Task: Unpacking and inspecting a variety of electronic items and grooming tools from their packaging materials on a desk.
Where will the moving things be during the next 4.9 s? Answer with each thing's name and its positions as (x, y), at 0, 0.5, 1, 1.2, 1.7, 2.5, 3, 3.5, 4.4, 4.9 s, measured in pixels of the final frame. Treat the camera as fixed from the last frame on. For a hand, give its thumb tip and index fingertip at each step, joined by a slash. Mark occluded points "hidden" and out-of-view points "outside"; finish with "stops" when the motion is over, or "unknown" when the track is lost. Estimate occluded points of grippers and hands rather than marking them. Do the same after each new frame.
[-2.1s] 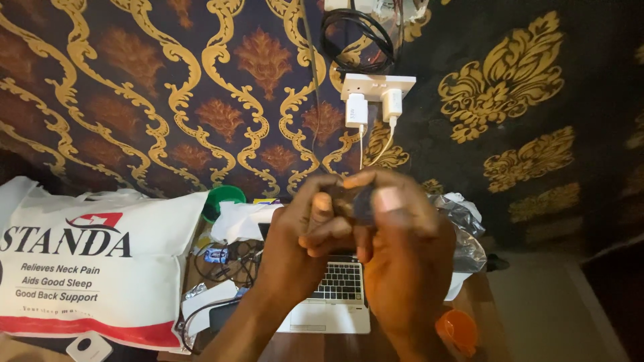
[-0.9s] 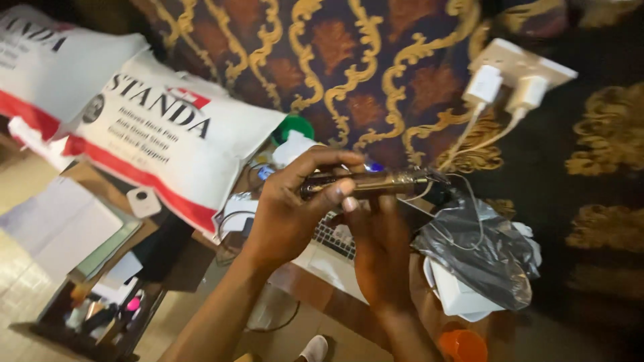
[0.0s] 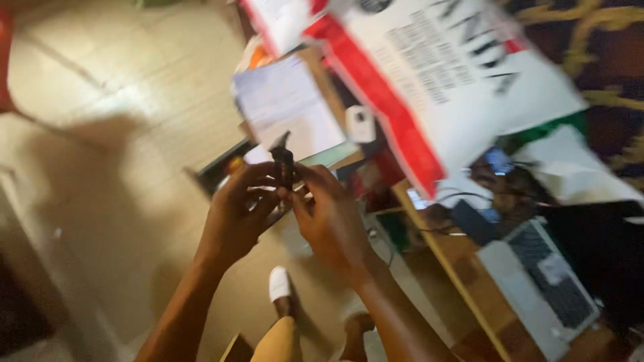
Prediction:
dark metallic hair trimmer: (284, 176) (204, 190) (221, 186) (215, 170) (226, 169) (245, 205) (245, 205) (245, 205) hidden hidden
left hand: (281, 193)/(281, 170) (229, 215)/(226, 212) (239, 202)/(235, 204) (233, 191)/(231, 186) (235, 191)/(225, 191) (240, 194)/(235, 193) (321, 243)/(323, 221) (348, 173)/(366, 169) (642, 256)/(643, 249) (592, 233)/(611, 228)
right hand: (286, 191)/(285, 168) (253, 225)/(253, 211) (259, 227)/(259, 217) (263, 229)/(264, 220) (264, 227)/(265, 219) (269, 227)/(270, 219) (295, 185)/(256, 188) (356, 217)/(344, 206) outside/(612, 253) outside/(635, 244)

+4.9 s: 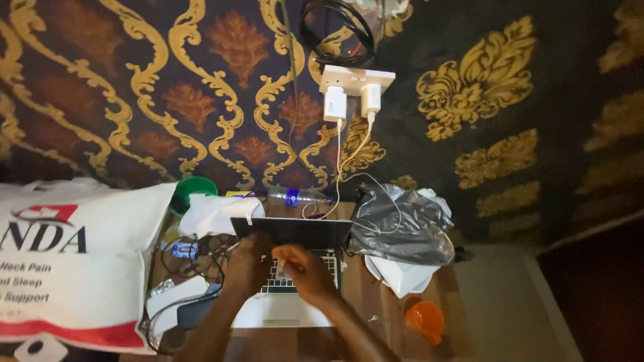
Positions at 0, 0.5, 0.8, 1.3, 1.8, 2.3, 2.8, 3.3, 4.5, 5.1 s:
small white plastic bag with cut-out handle: (219, 213) (219, 213) (219, 213) (222, 190) (154, 153) (183, 178) (203, 199) (195, 208) (254, 201) (237, 211)
left hand: (267, 259)/(269, 247) (213, 235)/(214, 226) (215, 244)/(216, 238) (213, 206)/(208, 192) (173, 149)/(161, 104) (203, 186)/(162, 136) (167, 183)/(166, 175) (155, 172)/(165, 158) (238, 202)/(234, 186) (220, 235)/(216, 230)
right hand: (280, 259)/(276, 252) (252, 243)/(260, 228) (233, 256)/(239, 240) (225, 254)/(233, 236) (201, 176)/(217, 141) (219, 178)/(224, 146) (235, 200)/(246, 169) (239, 222)/(241, 198) (269, 231)/(279, 212) (262, 227)/(265, 206)

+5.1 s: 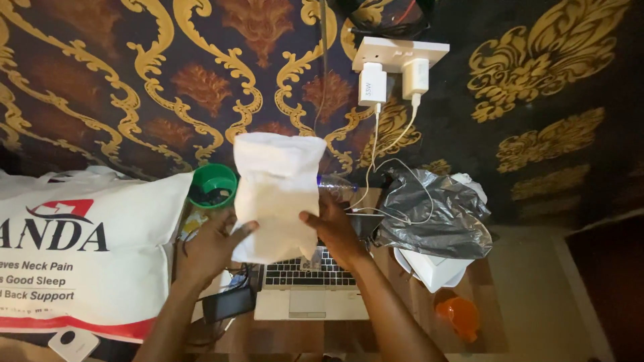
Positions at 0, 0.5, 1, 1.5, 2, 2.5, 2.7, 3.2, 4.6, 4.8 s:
small white plastic bag with cut-out handle: (278, 197) (293, 212) (304, 202) (296, 216) (309, 218) (311, 240) (315, 232) (304, 229) (324, 230) (318, 231)
left hand: (254, 222)/(249, 217) (260, 241)/(257, 229) (232, 211)/(240, 203) (247, 207)/(246, 195) (254, 204)/(255, 199) (252, 205)/(255, 204) (266, 223)/(266, 211) (257, 221)/(256, 216) (280, 253)/(272, 249) (270, 244)/(265, 248)
right hand: (301, 213)/(299, 191) (334, 202)/(344, 177) (357, 192)/(357, 187) (351, 236)/(356, 192) (369, 202)/(369, 198) (352, 218)/(357, 201) (356, 211)/(358, 201) (342, 227)/(353, 190) (380, 214)/(384, 208) (370, 234)/(369, 227)

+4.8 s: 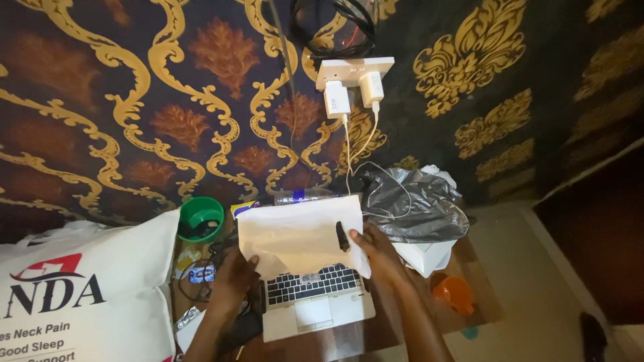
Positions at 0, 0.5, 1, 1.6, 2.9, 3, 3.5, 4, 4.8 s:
small white plastic bag with cut-out handle: (302, 238) (309, 233) (304, 235) (304, 243) (297, 254) (298, 255) (295, 259) (274, 243) (300, 253)
left hand: (257, 259)/(253, 265) (248, 281)/(252, 251) (246, 270)/(246, 258) (244, 256)/(245, 253) (242, 253)/(247, 259) (242, 251)/(245, 253) (239, 247)/(240, 254) (218, 243)/(230, 234) (251, 297)/(250, 293)
right hand: (352, 232)/(350, 227) (350, 232)/(348, 225) (353, 225)/(354, 224) (350, 230)/(346, 232) (347, 232)/(346, 227) (347, 233)/(347, 227) (347, 235)/(349, 226) (351, 245)/(343, 231) (348, 240)/(346, 239)

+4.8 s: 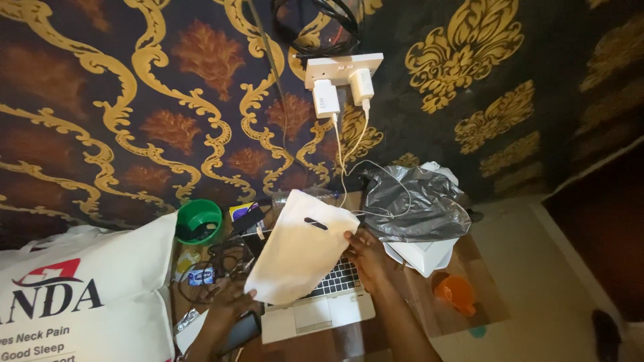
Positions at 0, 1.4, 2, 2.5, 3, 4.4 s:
small white plastic bag with cut-out handle: (300, 247) (290, 297) (290, 313) (302, 337) (285, 324) (285, 324)
left hand: (251, 291)/(251, 287) (253, 280)/(255, 273) (241, 318)/(240, 331) (261, 321)/(249, 305) (339, 317)/(336, 281) (351, 292)/(347, 277)
right hand: (348, 234)/(346, 232) (318, 288)/(316, 276) (330, 283)/(329, 274) (337, 272)/(334, 285) (323, 272)/(295, 270) (420, 212)/(413, 210)

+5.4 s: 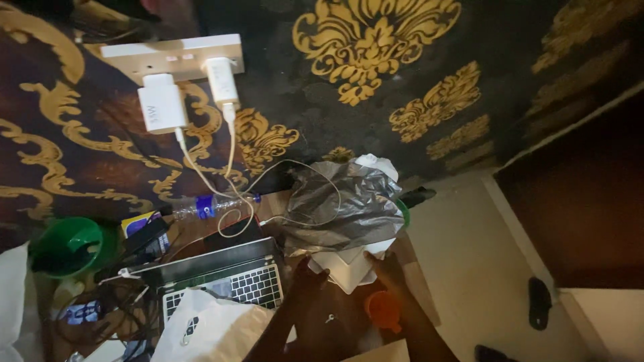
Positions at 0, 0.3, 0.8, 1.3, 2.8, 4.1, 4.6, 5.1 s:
white foam container: (347, 265) (347, 272) (344, 278) (344, 278) (344, 291) (346, 302) (345, 300) (348, 293)
orange plastic cup: (383, 310) (383, 310) (383, 310) (409, 278) (411, 290) (414, 261) (409, 255) (409, 255)
left hand: (328, 272)/(310, 255) (325, 274)/(307, 260) (312, 292)/(310, 284) (310, 289)/(298, 264) (330, 311)/(330, 284) (331, 310)/(330, 293) (338, 309)/(339, 287) (336, 307)/(334, 292)
right hand: (364, 253)/(375, 251) (366, 263)/(380, 256) (386, 288)/(388, 287) (415, 284)/(419, 280) (339, 317)/(358, 298) (414, 273)/(423, 264) (394, 212)/(398, 203) (382, 178)/(381, 174)

